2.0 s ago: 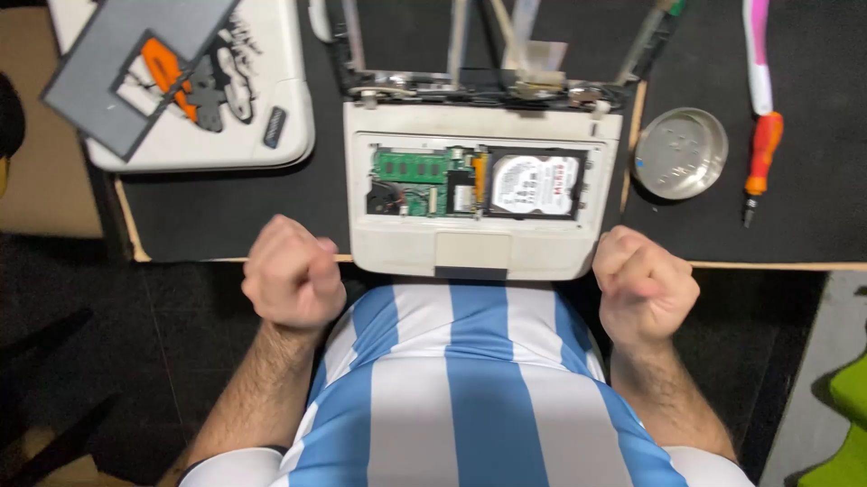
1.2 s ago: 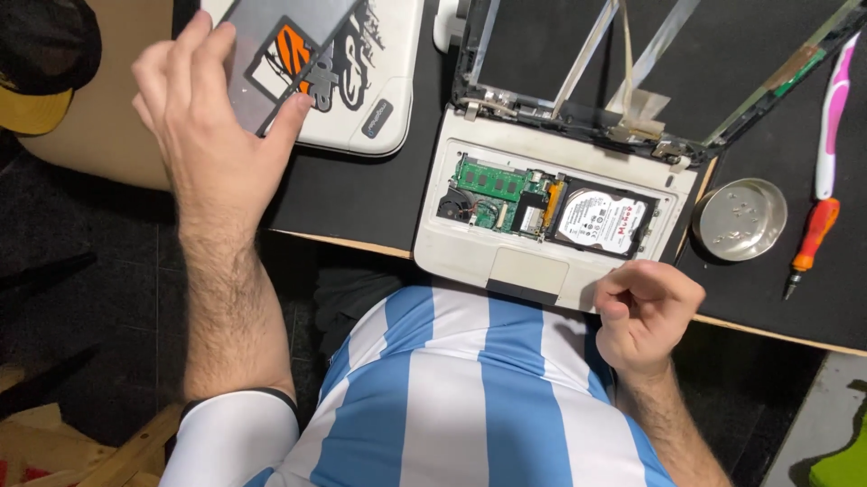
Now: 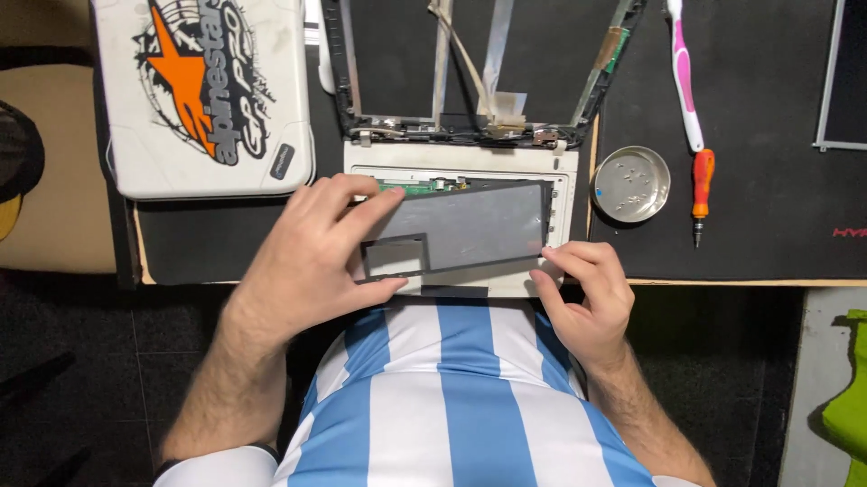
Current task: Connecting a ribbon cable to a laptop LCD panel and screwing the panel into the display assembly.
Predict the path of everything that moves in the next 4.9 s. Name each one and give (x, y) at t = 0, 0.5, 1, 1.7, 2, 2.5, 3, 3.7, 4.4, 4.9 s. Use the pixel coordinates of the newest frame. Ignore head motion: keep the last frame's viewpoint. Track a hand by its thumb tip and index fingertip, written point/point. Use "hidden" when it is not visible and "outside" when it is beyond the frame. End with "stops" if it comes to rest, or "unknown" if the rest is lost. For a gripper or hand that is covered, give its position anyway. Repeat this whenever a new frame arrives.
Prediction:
gray metal cover plate: (458, 230) (473, 228) (479, 212) (468, 210) (468, 209) (474, 209) (472, 208) (454, 205) (446, 199) (449, 201)
orange-handled screwdriver: (702, 189) (702, 189) (702, 189) (702, 189) (702, 189) (702, 189) (702, 189) (702, 189) (699, 187) (684, 252)
left hand: (402, 284)/(396, 190) (422, 275)/(422, 197) (435, 254)/(442, 178) (423, 250)/(433, 178) (423, 249)/(432, 177) (427, 248)/(438, 177) (429, 242)/(439, 182) (495, 258)/(509, 208) (527, 262)/(536, 224) (544, 264)/(549, 217)
right hand: (536, 265)/(550, 252) (547, 256)/(546, 255) (554, 246)/(547, 239) (542, 260)/(538, 238) (535, 264)/(539, 238) (540, 264)/(545, 237) (532, 276)/(544, 236) (523, 278)/(541, 236) (698, 207)/(703, 200) (655, 242)/(680, 240)

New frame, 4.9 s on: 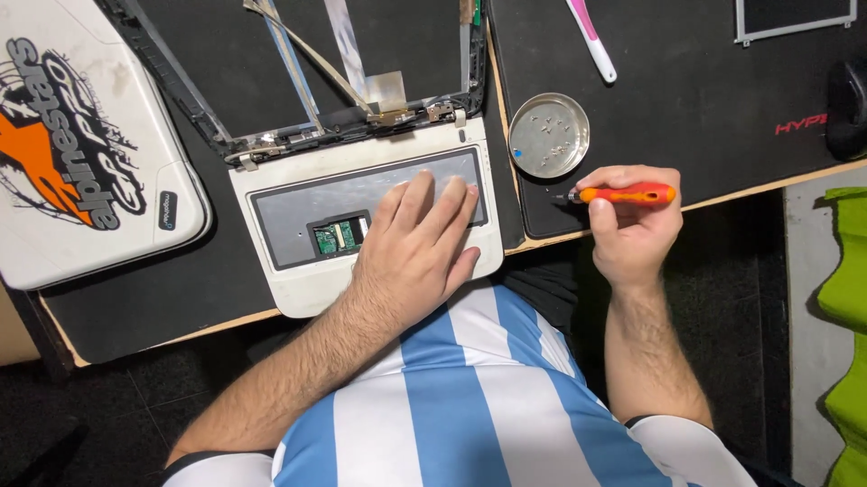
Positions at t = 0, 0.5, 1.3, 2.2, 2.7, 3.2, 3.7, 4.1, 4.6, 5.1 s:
orange-handled screwdriver: (620, 196) (615, 198) (549, 190) (541, 188) (542, 187) (550, 189) (545, 190) (544, 190) (543, 189) (559, 192)
right hand: (589, 193)/(615, 183) (585, 190)/(609, 189) (525, 188)/(576, 170) (520, 182)/(567, 168) (521, 181)/(566, 166) (530, 178)/(578, 166) (521, 183)/(570, 173) (523, 182)/(569, 172) (519, 182)/(567, 170) (536, 190)/(635, 148)

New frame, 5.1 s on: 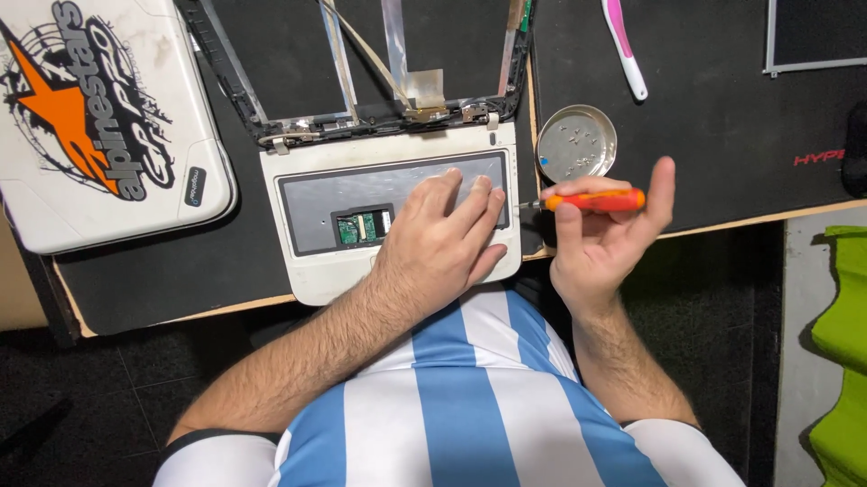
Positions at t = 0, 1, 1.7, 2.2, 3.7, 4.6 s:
orange-handled screwdriver: (588, 202) (519, 190) (523, 182) (518, 179) (517, 182) (533, 186)
right hand: (563, 198)/(667, 164) (506, 194)/(526, 183) (502, 185)/(533, 173) (501, 182)/(526, 158) (494, 185)/(528, 172) (512, 188)/(553, 180)

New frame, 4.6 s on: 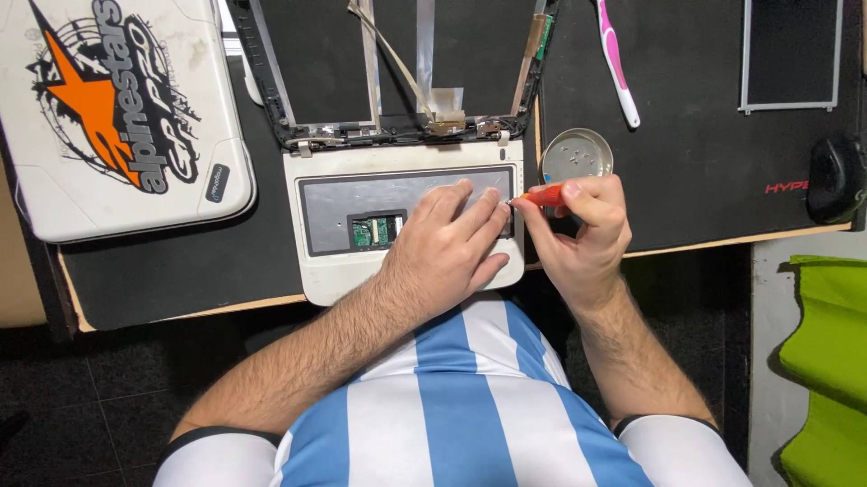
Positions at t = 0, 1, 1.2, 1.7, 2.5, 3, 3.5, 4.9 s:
orange-handled screwdriver: (542, 196) (538, 194) (538, 191) (546, 180) (647, 172) stops
LCD panel: (791, 50) (791, 50) (791, 50) (791, 50) (791, 50) outside (817, 70) (439, 273)
left hand: (510, 255)/(503, 208) (507, 255)/(501, 209) (508, 254)/(502, 210) (511, 255)/(503, 204) (548, 225)/(556, 202) (545, 231)/(578, 217) (530, 253)/(542, 243) (273, 269)/(283, 266)
right hand: (523, 197)/(564, 189) (520, 194)/(559, 187) (522, 191)/(552, 178) (534, 190)/(572, 161) (736, 98)/(810, 53) (747, 49)/outside (758, 130)/outside (554, 295)/(576, 270)

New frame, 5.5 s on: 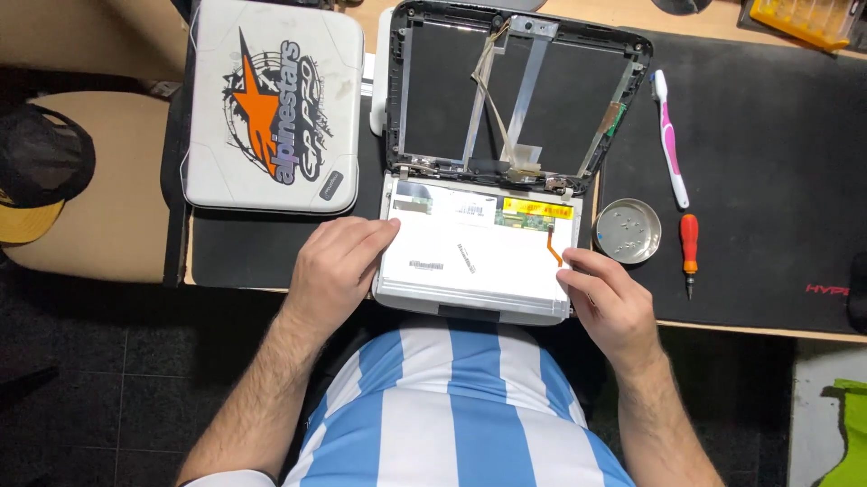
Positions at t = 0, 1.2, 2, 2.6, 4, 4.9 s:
LCD panel: (477, 246) (475, 245) (470, 322) stops
open white laptop: (488, 181) (489, 181) (476, 249) stops
left hand: (386, 243)/(398, 228) (384, 237)/(381, 193) (376, 315)/(366, 258) (375, 326)/(366, 264) (379, 242)/(381, 205) (373, 291)/(364, 242)
right hand: (566, 269)/(556, 272) (562, 265)/(583, 227) (568, 334)/(580, 280) (560, 352)/(573, 296) (573, 266)/(588, 243) (575, 298)/(575, 269)

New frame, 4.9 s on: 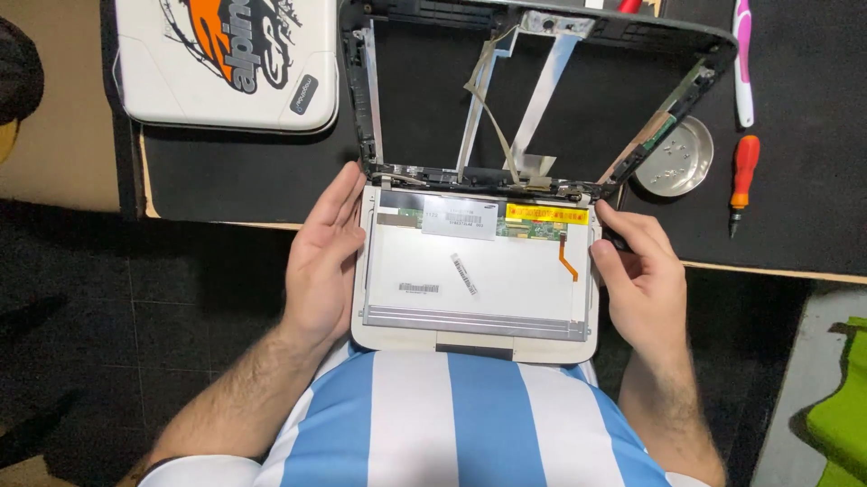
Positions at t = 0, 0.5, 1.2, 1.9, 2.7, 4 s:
open white laptop: (485, 188) (485, 197) (485, 208) (483, 208) stops
display ribbon cable: (528, 165) (528, 165) (528, 165) (528, 165) (500, 184) (507, 173)
left hand: (363, 230)/(351, 171) (349, 247)/(343, 180) (350, 184)/(368, 152) (360, 183)/(347, 142) (383, 175)/(378, 176) (446, 362)/(456, 238)
right hand: (600, 240)/(602, 205) (603, 253)/(602, 214) (605, 219)/(599, 187) (616, 203)/(636, 177) (522, 210)/(518, 203) (530, 194)/(531, 190)

